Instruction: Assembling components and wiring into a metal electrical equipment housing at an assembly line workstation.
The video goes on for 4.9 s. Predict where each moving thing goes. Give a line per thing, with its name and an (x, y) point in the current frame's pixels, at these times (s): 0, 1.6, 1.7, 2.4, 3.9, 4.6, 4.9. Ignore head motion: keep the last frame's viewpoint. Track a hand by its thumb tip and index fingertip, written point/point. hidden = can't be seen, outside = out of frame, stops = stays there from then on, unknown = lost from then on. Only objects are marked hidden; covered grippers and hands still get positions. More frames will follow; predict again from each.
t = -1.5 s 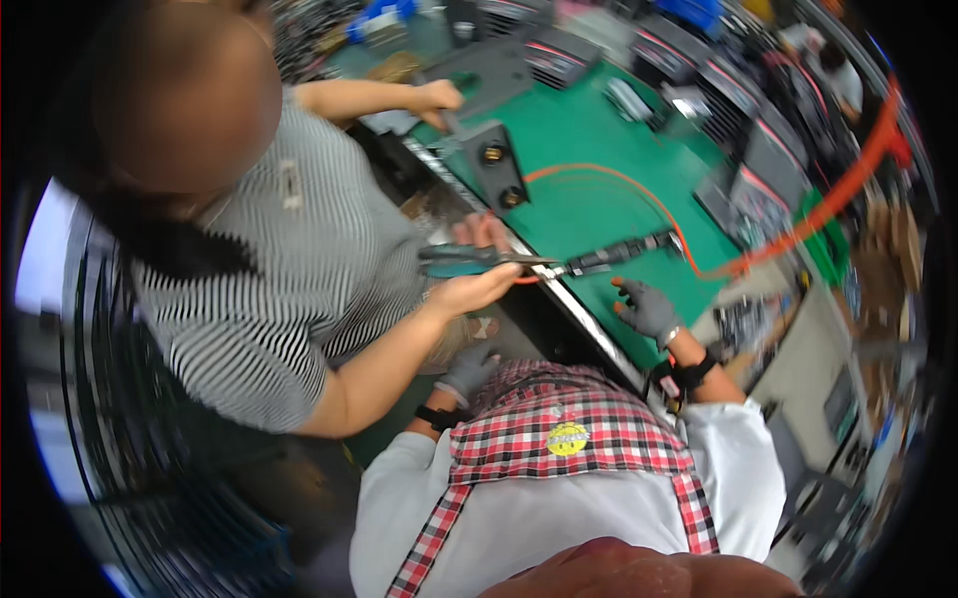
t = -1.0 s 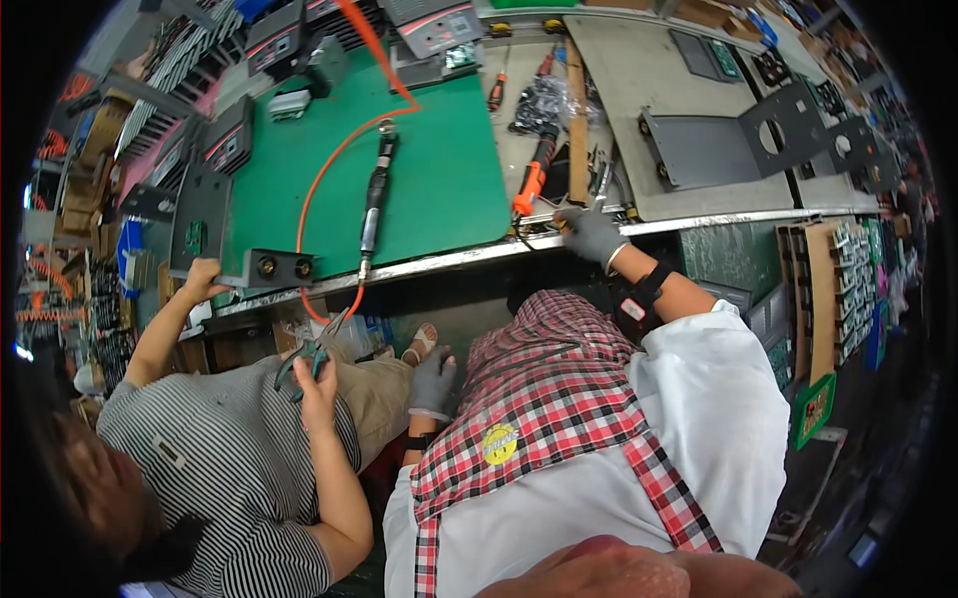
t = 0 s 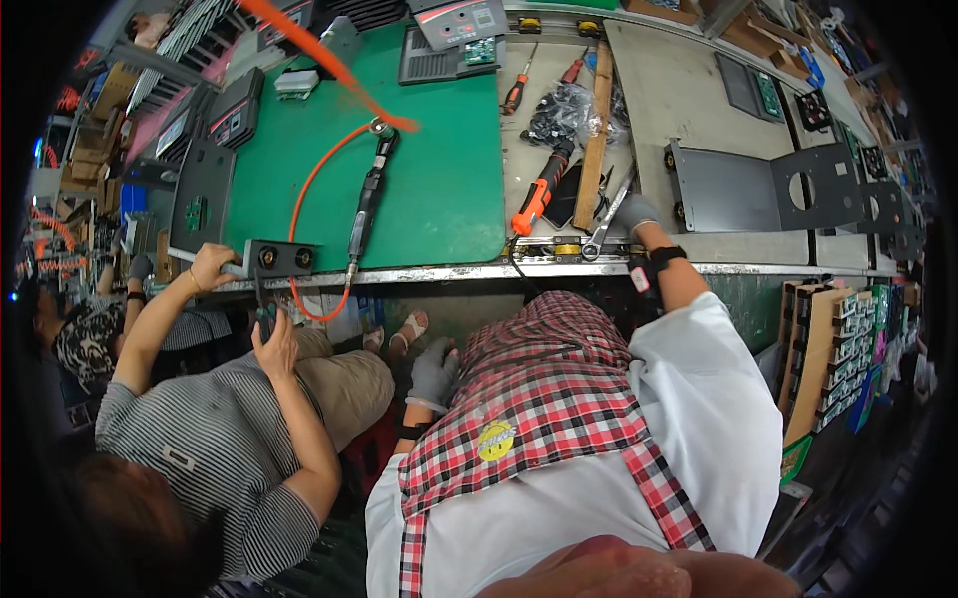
dark-handled diagonal cutting pliers: hidden (422, 265) (422, 264) (404, 269) (419, 242) (272, 188) (296, 183)
left hand: (456, 353)/(452, 343) (458, 309)/(444, 304) (459, 308)/(444, 303) (450, 320)/(433, 313) (466, 293)/(448, 287) (443, 338)/(433, 334) (439, 351)/(428, 347)
right hand: (621, 211)/(627, 211) (430, 297)/(417, 269) (430, 296)/(416, 268) (418, 300)/(402, 278) (437, 270)/(423, 255) (307, 170)/(276, 162) (326, 169)/(300, 154)

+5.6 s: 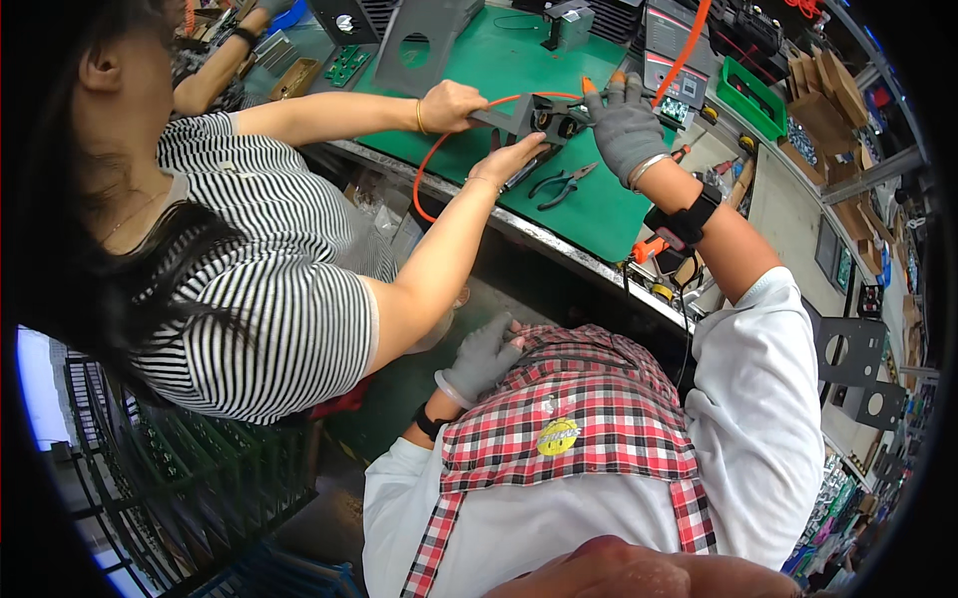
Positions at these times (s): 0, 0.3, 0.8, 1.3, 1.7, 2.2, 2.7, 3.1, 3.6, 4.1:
gray metal housing with two brass terminals: (486, 105) (486, 105) (486, 105) (489, 90) (526, 65) (460, 63) (439, 61) (444, 63) (426, 53) (430, 48)
dark-handled diagonal cutting pliers: (578, 114) (598, 197) (599, 211) (598, 183) (613, 110) (521, 16) (490, 10) outside (460, 0) (497, 39)
left hand: (522, 340)/(514, 328) (528, 331)/(517, 318) (534, 203)/(517, 173) (527, 139)/(517, 134) (509, 82)/(500, 80) (432, 39)/(443, 50) (419, 41)/(427, 51) (405, 45)/(411, 51) (468, 72)/(450, 74) (467, 71)/(454, 69)
right hand: (610, 120)/(591, 81) (613, 224)/(600, 196) (604, 234)/(593, 221) (610, 213)/(595, 185) (650, 136)/(627, 94) (557, 8)/outside outside outside outside (533, 24)/(487, 10)

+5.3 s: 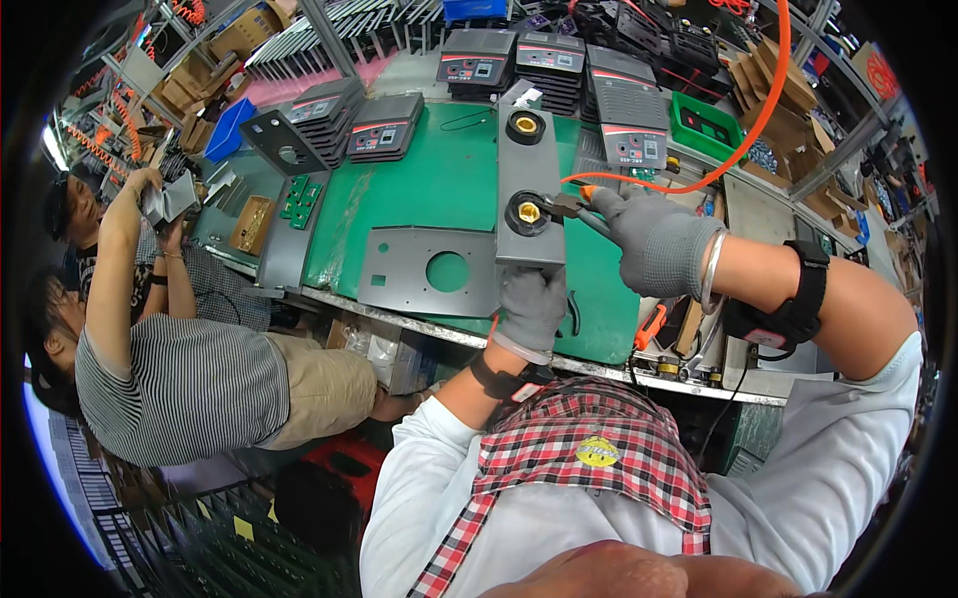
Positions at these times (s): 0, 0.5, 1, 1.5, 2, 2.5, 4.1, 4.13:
gray metal housing with two brass terminals: (506, 232) (504, 224) (485, 220) (489, 222) (492, 216) (503, 229) (517, 220) (518, 220)
dark-handled diagonal cutting pliers: (581, 212) (581, 210) (559, 182) (555, 193) (564, 174) (556, 177) (591, 187) (593, 187)
left hand: (568, 263)/(556, 260) (555, 259)/(548, 257) (536, 252)/(533, 252) (539, 260)/(535, 251) (543, 259)/(536, 246) (546, 268)/(546, 246) (554, 253)/(550, 244) (554, 253)/(551, 244)
right hand: (632, 260)/(599, 201) (634, 252)/(603, 224) (618, 211)/(568, 162) (608, 212)/(561, 171) (599, 195)/(573, 184) (582, 172)/(553, 150) (642, 195)/(615, 187) (641, 195)/(617, 186)

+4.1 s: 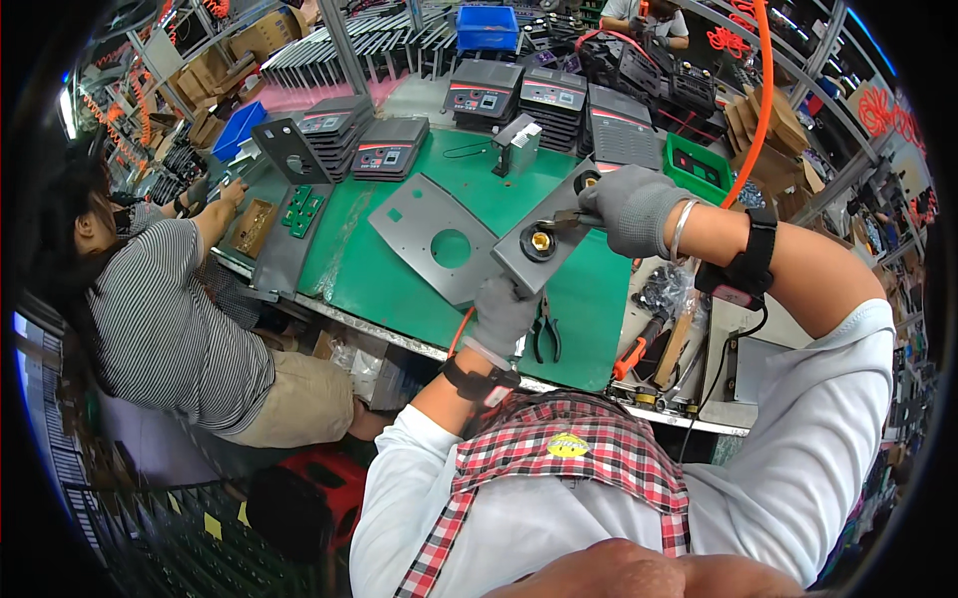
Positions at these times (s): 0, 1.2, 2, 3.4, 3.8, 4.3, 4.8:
gray metal housing with two brass terminals: (509, 247) (512, 253) (500, 225) (524, 246) (522, 253) (522, 258) (522, 249)
dark-handled diagonal cutting pliers: (579, 220) (585, 255) (615, 309) (606, 250) (601, 230) (597, 234) (617, 224)
left hand: (540, 280)/(537, 271) (550, 294)/(541, 276) (533, 267)/(523, 258) (556, 281)/(553, 271) (562, 287)/(556, 275) (561, 297)/(556, 278) (559, 290)/(548, 271)
right hand: (623, 229)/(602, 220) (618, 288)/(606, 266) (624, 334)/(600, 315) (636, 286)/(604, 252) (640, 233)/(602, 197) (618, 232)/(591, 209) (647, 233)/(620, 201)

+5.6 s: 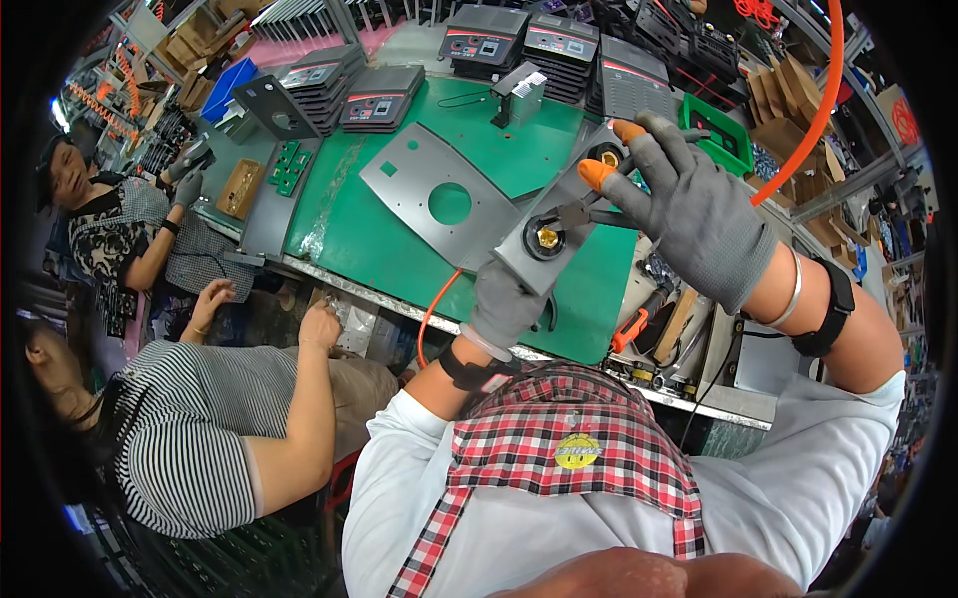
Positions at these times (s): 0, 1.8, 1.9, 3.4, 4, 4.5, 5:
gray metal housing with two brass terminals: (521, 224) (499, 219) (500, 219) (478, 238) (473, 246) (480, 247) (437, 234)
dark-handled diagonal cutting pliers: (599, 217) (572, 186) (572, 186) (663, 262) (575, 316) (529, 316) (568, 302)
left hand: (568, 267)/(558, 244) (550, 258)/(540, 248) (551, 259)/(540, 248) (489, 339)/(485, 305) (447, 338)/(452, 318) (455, 335)/(463, 336) (380, 297)/(383, 294)
right hand: (634, 205)/(615, 172) (609, 170)/(582, 135) (610, 169)/(582, 135) (676, 310)/(646, 262) (601, 342)/(574, 314) (566, 317)/(539, 300) (582, 332)/(575, 299)

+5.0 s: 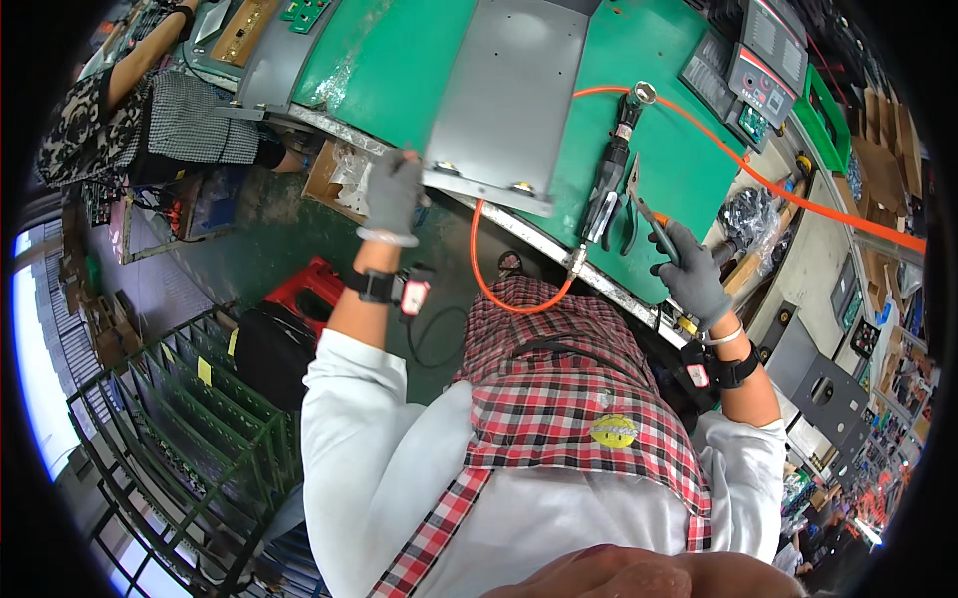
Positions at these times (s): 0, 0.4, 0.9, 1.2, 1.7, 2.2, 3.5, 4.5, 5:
gray metal housing with two brass terminals: (509, 93) (483, 80) (472, 70) (439, 44) (476, 38) (427, 34) (486, 63) (380, 126) (421, 165)
dark-handled diagonal cutting pliers: (656, 227) (658, 233) (647, 210) (670, 193) (682, 172) outside (609, 180) (643, 212) (643, 212)
left hand: (416, 161)/(419, 156) (378, 159)/(385, 168) (420, 155)/(418, 160) (289, 76)/(282, 87) outside (333, 2)/outside (362, 65)/outside outside (494, 65)/(512, 10)
right hand: (663, 269)/(664, 226) (663, 270)/(652, 235) (656, 243)/(641, 211) (673, 227)/(658, 193) (678, 225)/(664, 169) (751, 122)/outside (556, 251)/(609, 160) (724, 280)/(737, 284) (723, 299)/(719, 296)

